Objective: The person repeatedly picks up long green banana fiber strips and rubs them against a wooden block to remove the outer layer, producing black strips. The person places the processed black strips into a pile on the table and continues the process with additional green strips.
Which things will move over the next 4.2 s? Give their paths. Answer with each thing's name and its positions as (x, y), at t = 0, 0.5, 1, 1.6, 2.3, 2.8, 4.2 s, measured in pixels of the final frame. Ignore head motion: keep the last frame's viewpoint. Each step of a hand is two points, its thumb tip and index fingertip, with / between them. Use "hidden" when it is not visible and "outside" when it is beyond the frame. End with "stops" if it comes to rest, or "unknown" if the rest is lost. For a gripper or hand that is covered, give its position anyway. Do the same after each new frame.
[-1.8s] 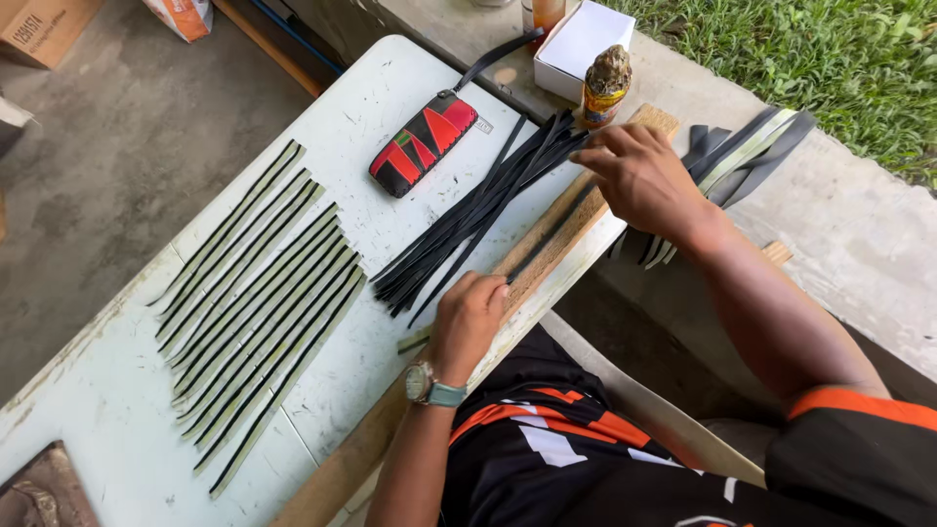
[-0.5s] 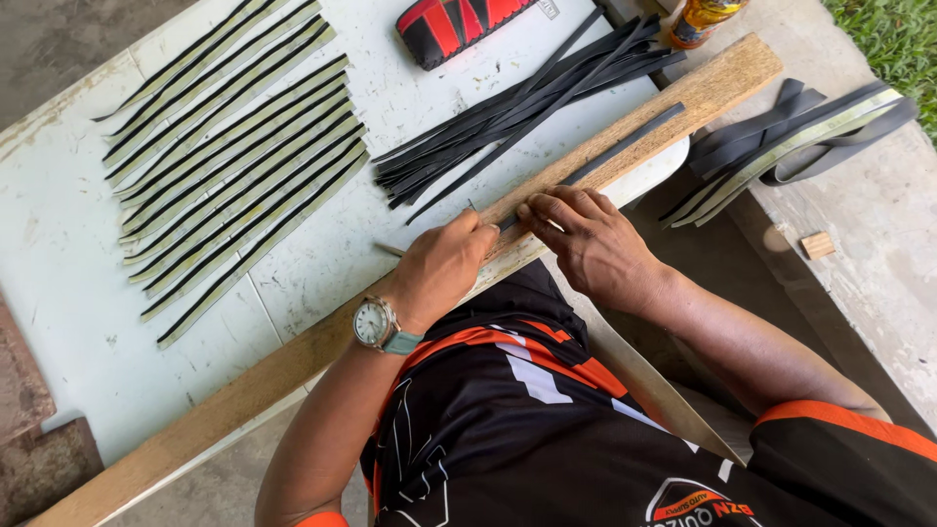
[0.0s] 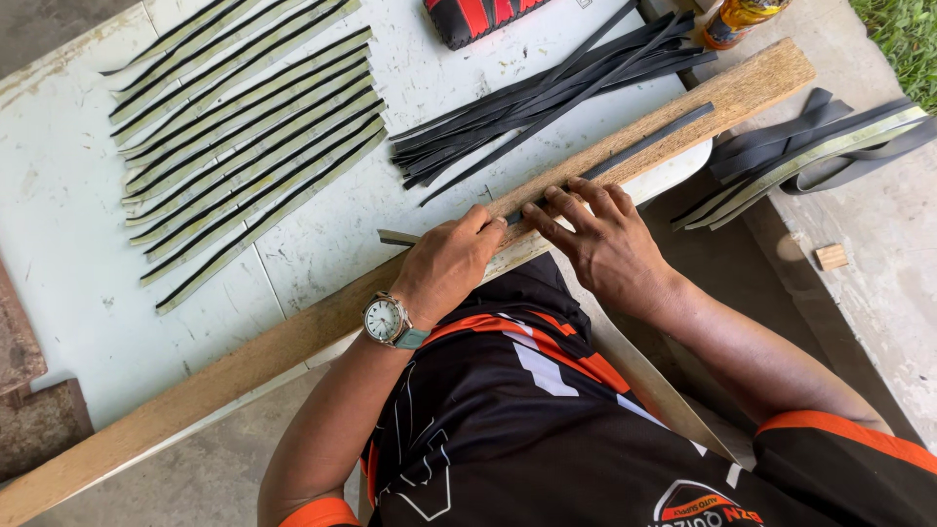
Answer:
long black folded strip: (553, 198) (551, 194) (537, 201) (533, 210) (527, 209) (532, 214) (555, 198)
left hand: (487, 240)/(496, 225) (486, 240)/(489, 234) (463, 250)/(476, 238) (445, 266)/(458, 252) (433, 266)/(441, 257) (404, 286)/(417, 269) (385, 302)/(391, 285)
right hand: (569, 242)/(527, 203) (537, 254)/(506, 212) (544, 255)/(500, 218) (520, 269)/(484, 228) (493, 281)/(456, 243) (484, 287)/(445, 254) (460, 292)/(415, 259)

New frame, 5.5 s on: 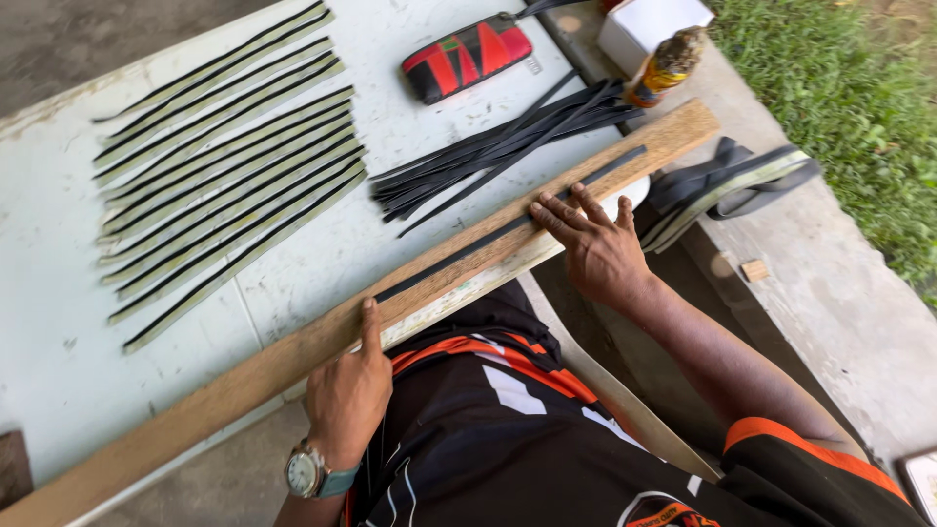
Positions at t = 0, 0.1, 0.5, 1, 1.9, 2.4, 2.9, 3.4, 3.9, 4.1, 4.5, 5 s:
long black folded strip: (507, 228) (503, 229) (515, 230) (528, 223) (495, 237) (490, 221) (503, 232) (509, 218) (508, 231) (505, 230) (524, 244) (544, 218)
left hand: (382, 357)/(362, 301) (381, 357)/(361, 304) (375, 364)/(365, 309) (375, 348)/(368, 289) (370, 359)/(352, 303) (358, 354)/(344, 300) (477, 284)/(473, 246) (410, 313)/(394, 279) (381, 304)/(374, 297) (371, 306)/(368, 301) (371, 281)/(358, 270) (405, 238)/(399, 225)
right hand: (575, 242)/(536, 205) (600, 232)/(558, 190) (679, 199)/(644, 152) (424, 323)/(404, 278) (521, 270)/(505, 223) (618, 182)/(614, 135) (624, 201)/(621, 160) (637, 182)/(632, 144) (647, 175)/(627, 155) (643, 176)/(631, 160) (642, 145)/(631, 149) (444, 243)/(418, 209)

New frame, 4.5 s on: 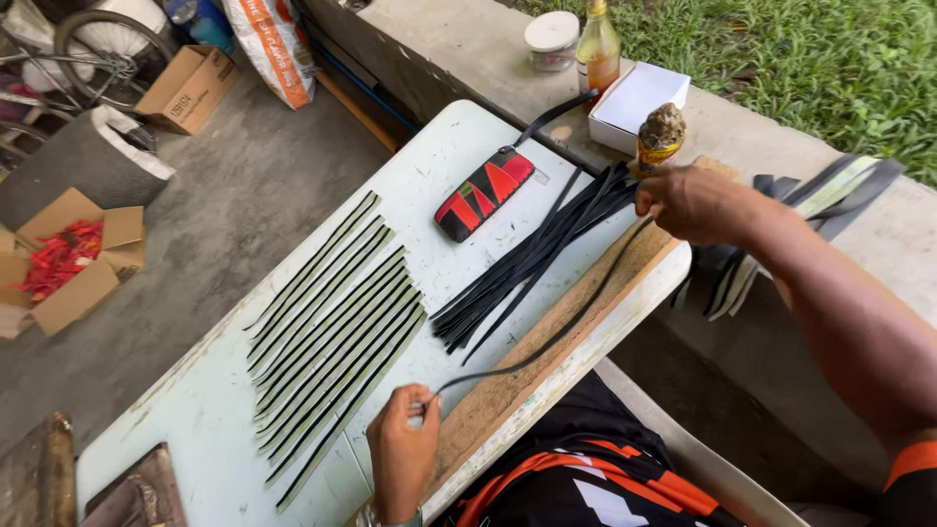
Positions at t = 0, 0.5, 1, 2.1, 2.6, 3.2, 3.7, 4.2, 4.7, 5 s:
long black folded strip: (564, 331) (561, 311) (502, 259) hidden hidden hidden hidden hidden hidden hidden
long green and black strip: (354, 407) (354, 407) (354, 407) (354, 407) (332, 422) (349, 399) (191, 510) (443, 432) (457, 419) (469, 398)
left hand: (436, 400)/(423, 393) (445, 361)/(437, 352) (405, 348)/(408, 332) (429, 450)/(426, 436) (433, 453)/(430, 440) (375, 382)/(379, 381) (177, 511)/(173, 511) (370, 499)/(362, 494) (360, 504)/(351, 498) (469, 396)/(463, 382)
right hand: (650, 207)/(642, 213) (477, 359)/(450, 333) (608, 198)/(584, 186) (445, 316)/(421, 328) (418, 332)/(404, 338) (378, 385)/(354, 334) (368, 438)/(356, 432) (545, 334)/(538, 327) (561, 318)/(555, 313) (568, 313)/(561, 306)

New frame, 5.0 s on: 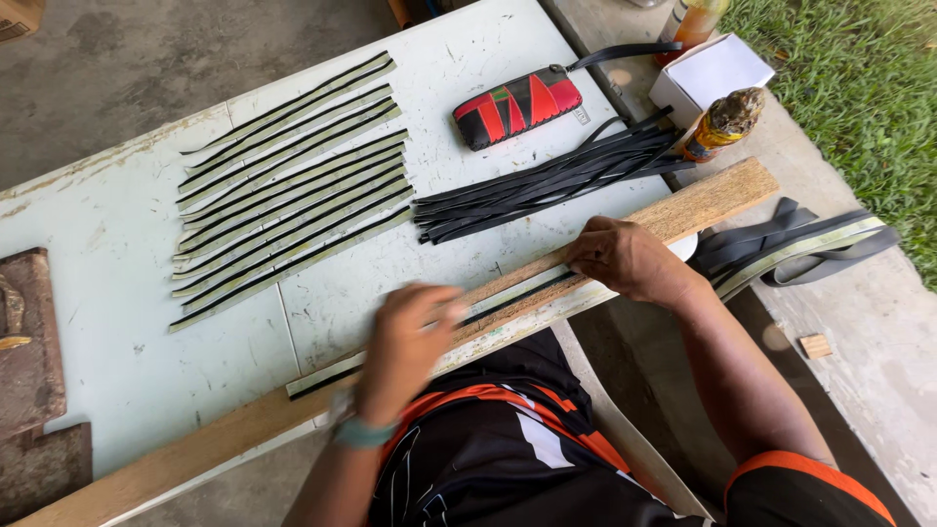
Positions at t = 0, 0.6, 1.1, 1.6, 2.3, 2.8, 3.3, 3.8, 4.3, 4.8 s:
long green and black strip: (461, 316) (430, 324) (427, 322) (431, 321) (421, 328) (431, 325) (411, 333) (411, 338) (417, 330) (478, 300)
left hand: (451, 315)/(448, 300) (545, 281)/(544, 266) (546, 277)/(551, 266) (550, 288)/(555, 276) (531, 290)/(536, 276) (524, 299)/(533, 286) (500, 308)/(509, 295) (499, 312)/(503, 302) (501, 304)/(509, 292) (504, 139)/(483, 78)
right hand: (575, 267)/(569, 258) (576, 260)/(566, 250) (573, 269)/(569, 261) (576, 282)/(571, 271) (599, 305)/(567, 256) (594, 319)/(557, 271) (569, 315)/(538, 276) (557, 320)/(524, 283) (609, 297)/(572, 258) (624, 288)/(605, 236)

